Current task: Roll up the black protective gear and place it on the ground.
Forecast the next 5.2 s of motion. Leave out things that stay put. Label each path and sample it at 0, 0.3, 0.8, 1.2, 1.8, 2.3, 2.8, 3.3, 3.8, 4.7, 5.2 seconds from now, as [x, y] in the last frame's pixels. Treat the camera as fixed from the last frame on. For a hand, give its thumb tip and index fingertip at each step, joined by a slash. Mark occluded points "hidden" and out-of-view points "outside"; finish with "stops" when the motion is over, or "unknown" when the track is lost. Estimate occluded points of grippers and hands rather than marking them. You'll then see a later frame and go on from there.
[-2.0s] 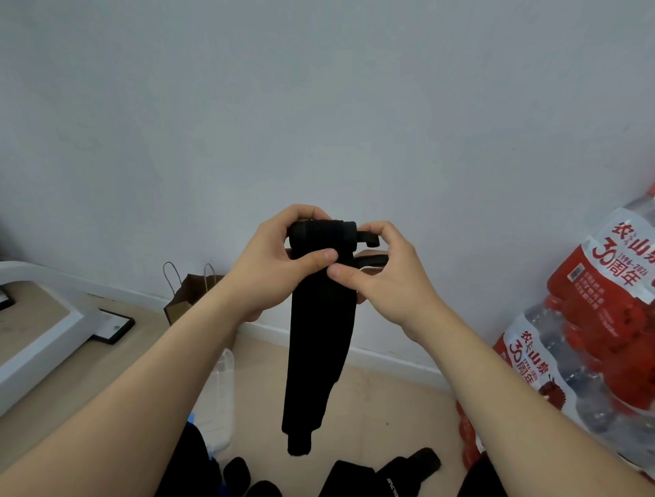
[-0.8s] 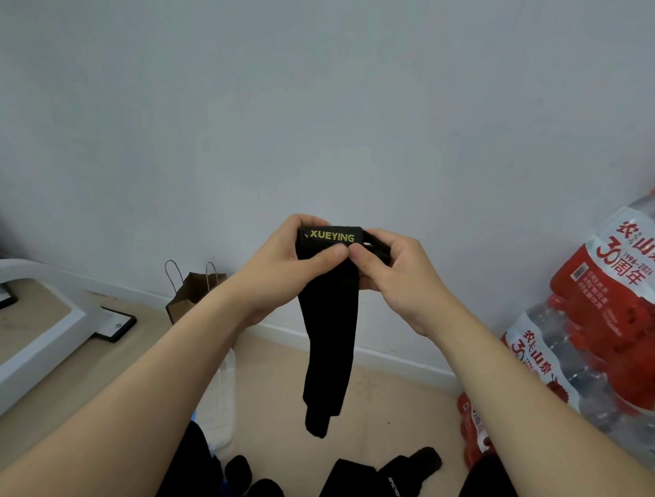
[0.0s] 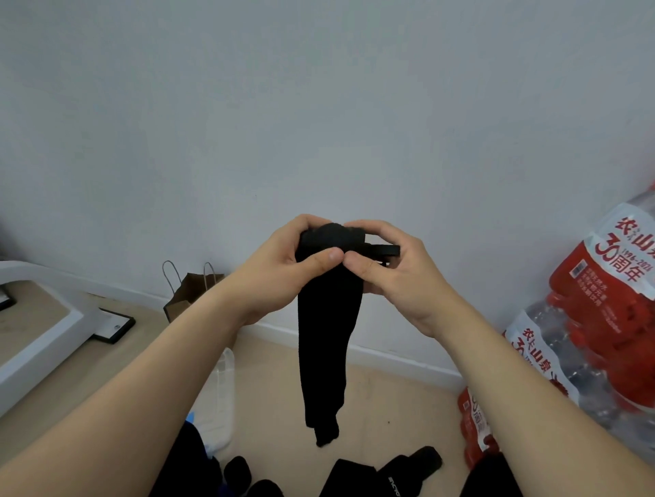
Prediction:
black wrist wrap with yellow XUEYING logo: [330, 305] [334, 301] [329, 319] [335, 299] [332, 300] [327, 300] [338, 288] [346, 262] [352, 264] [358, 253] [359, 257]
left hand: [335, 251]/[337, 236] [345, 259]/[334, 232] [332, 255]/[337, 238] [334, 245]/[333, 229] [339, 256]/[335, 229] [343, 256]/[334, 220] [327, 253]/[326, 227] [340, 219]/[354, 252] [358, 276]/[342, 237] [354, 252]/[348, 229] [351, 237]/[350, 242]
right hand: [348, 254]/[346, 233] [350, 244]/[342, 231] [351, 245]/[343, 240] [346, 228]/[341, 239] [361, 224]/[347, 245] [350, 232]/[345, 236] [342, 263]/[359, 239] [356, 239]/[357, 243] [355, 247]/[345, 248] [360, 235]/[344, 230] [360, 239]/[357, 240]

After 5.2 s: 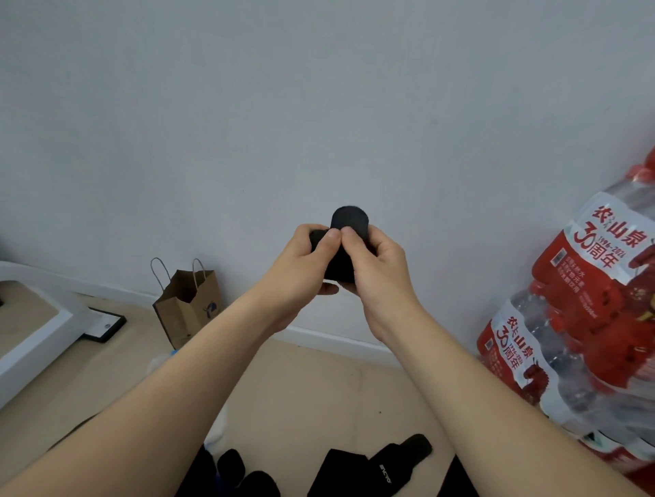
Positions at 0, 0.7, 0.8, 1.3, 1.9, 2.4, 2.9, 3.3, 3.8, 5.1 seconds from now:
black wrist wrap with yellow XUEYING logo: [342, 249] [324, 399] [314, 447] outside outside outside stops
black wrist wrap with white logo: [364, 470] [364, 470] [364, 470] [364, 470] [364, 470] [364, 470] [364, 470] [364, 470] [365, 479] outside
left hand: [334, 229]/[335, 235] [330, 396]/[343, 372] [321, 474]/[336, 425] outside outside outside outside outside outside outside
right hand: [344, 232]/[340, 232] [328, 348]/[341, 377] [308, 417]/[323, 405] outside outside outside outside outside outside outside

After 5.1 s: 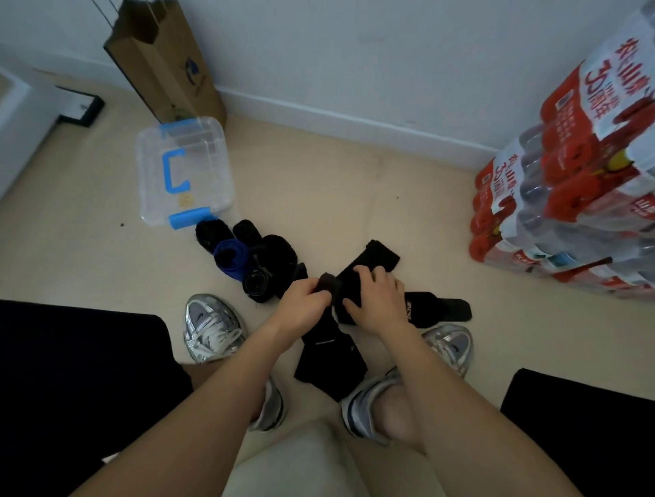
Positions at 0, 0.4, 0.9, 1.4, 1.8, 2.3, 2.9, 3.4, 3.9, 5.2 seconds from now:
black wrist wrap with white logo: [330, 350] [328, 341] [327, 350] [354, 343] [348, 330] [345, 327] [340, 321] [339, 286] [341, 283] [408, 262]
black wrist wrap with white logo: [381, 289] [380, 286] [424, 300] [411, 358] [408, 346] [408, 337] [396, 329] [389, 270] [387, 258] [383, 374]
left hand: [323, 298]/[329, 305] [323, 282]/[333, 287] [370, 310]/[352, 319] [384, 282]/[389, 296] [364, 254]/[377, 267] [367, 258]/[383, 275] [352, 243]/[357, 265] [360, 239]/[374, 235] [359, 236]/[355, 221] [350, 230]/[368, 226]
right hand: [346, 299]/[357, 272] [368, 308]/[361, 292] [445, 263]/[416, 272] [402, 283]/[389, 313] [392, 270]/[388, 313] [382, 270]/[374, 292] [378, 275]/[370, 257] [384, 239]/[374, 232] [386, 232]/[370, 226] [438, 205]/[406, 217]

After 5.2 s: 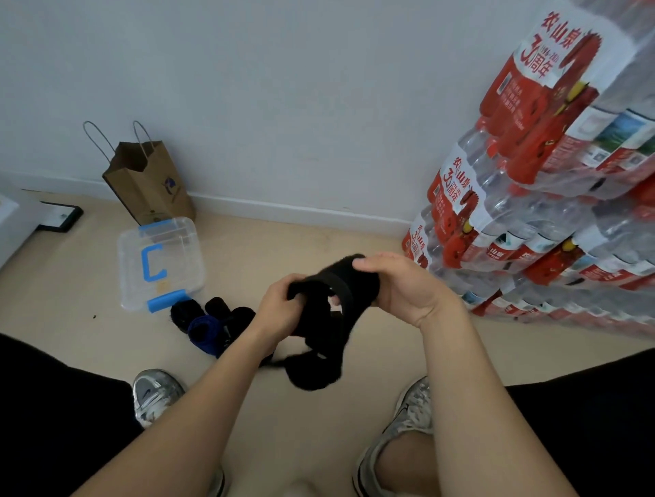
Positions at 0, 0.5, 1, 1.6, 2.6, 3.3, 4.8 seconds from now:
black wrist wrap with white logo: [343, 307] [334, 268] [335, 292] [337, 288] [322, 280] [314, 281] [312, 282]
black wrist wrap with white logo: [315, 359] [316, 368] [304, 381] stops
left hand: [303, 292]/[316, 287] [309, 339]/[307, 347] [302, 332]/[307, 338] [322, 246]/[337, 236] [315, 216]/[310, 228] [307, 234]/[307, 229] [311, 226]/[319, 212]
right hand: [352, 266]/[336, 276] [368, 260]/[354, 239] [354, 232]/[359, 218] [335, 240]/[334, 243] [332, 226]/[334, 223] [320, 226]/[324, 218] [330, 226]/[330, 212]

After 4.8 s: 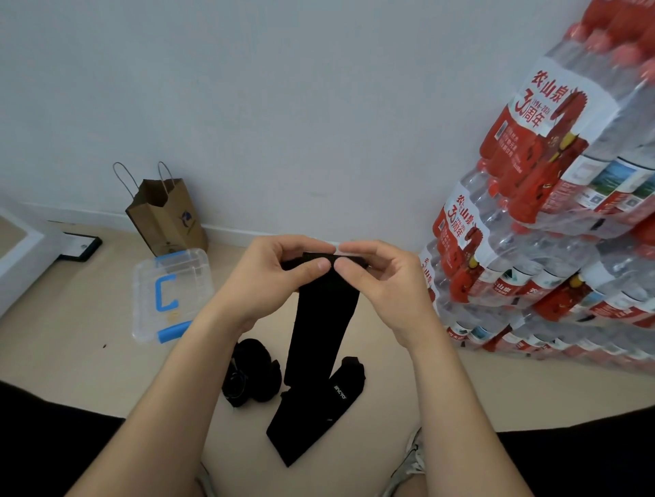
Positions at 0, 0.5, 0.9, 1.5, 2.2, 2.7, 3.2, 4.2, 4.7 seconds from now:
black wrist wrap with white logo: [322, 318] [321, 310] [317, 311] [320, 304] [338, 297] [336, 291] [344, 279] [324, 256] [339, 262]
black wrist wrap with white logo: [313, 415] [319, 398] [320, 396] [327, 390] [341, 382] [346, 377] [358, 362] [335, 333] [341, 333]
left hand: [321, 263]/[330, 249] [325, 271]/[333, 253] [324, 277]/[328, 260] [318, 252]/[331, 251] [333, 267]/[342, 258] [330, 250]/[339, 255] [337, 268]/[341, 258] [324, 263]/[322, 241] [339, 274]/[345, 247]
right hand: [339, 264]/[340, 250] [343, 252]/[334, 252] [337, 260]/[334, 252] [337, 265]/[340, 242] [361, 243]/[346, 243] [349, 255]/[349, 257] [355, 262]/[352, 242] [338, 303]/[333, 276] [355, 275]/[355, 253]

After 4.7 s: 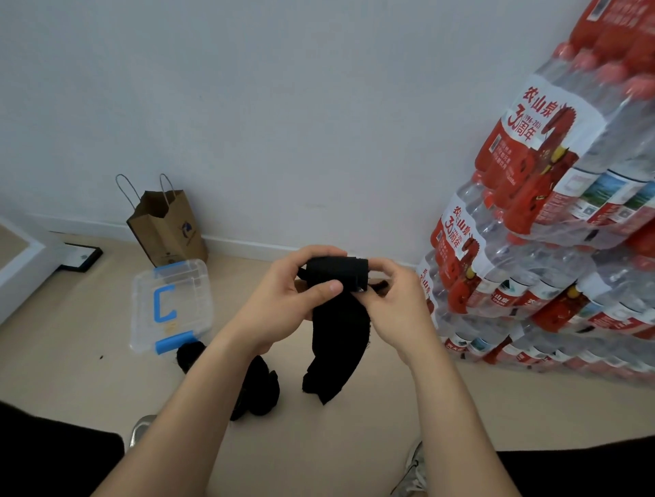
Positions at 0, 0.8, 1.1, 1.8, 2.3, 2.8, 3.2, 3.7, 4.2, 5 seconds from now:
black wrist wrap with white logo: [337, 343] [330, 316] [336, 319] [335, 313] [330, 323] [330, 314] [339, 324] [350, 318] [344, 301] [357, 275]
left hand: [335, 284]/[341, 258] [333, 279]/[339, 248] [340, 268]/[337, 252] [328, 268]/[334, 256] [328, 286]/[333, 249] [331, 271]/[337, 249] [325, 271]/[328, 259] [318, 317]/[336, 281] [326, 305]/[338, 282] [342, 322]/[334, 266]
right hand: [352, 285]/[352, 263] [348, 276]/[345, 262] [354, 272]/[351, 254] [341, 276]/[349, 250] [357, 256]/[344, 251] [346, 263]/[337, 251] [346, 283]/[355, 242] [372, 278]/[346, 275] [366, 302]/[351, 260] [360, 268]/[355, 263]

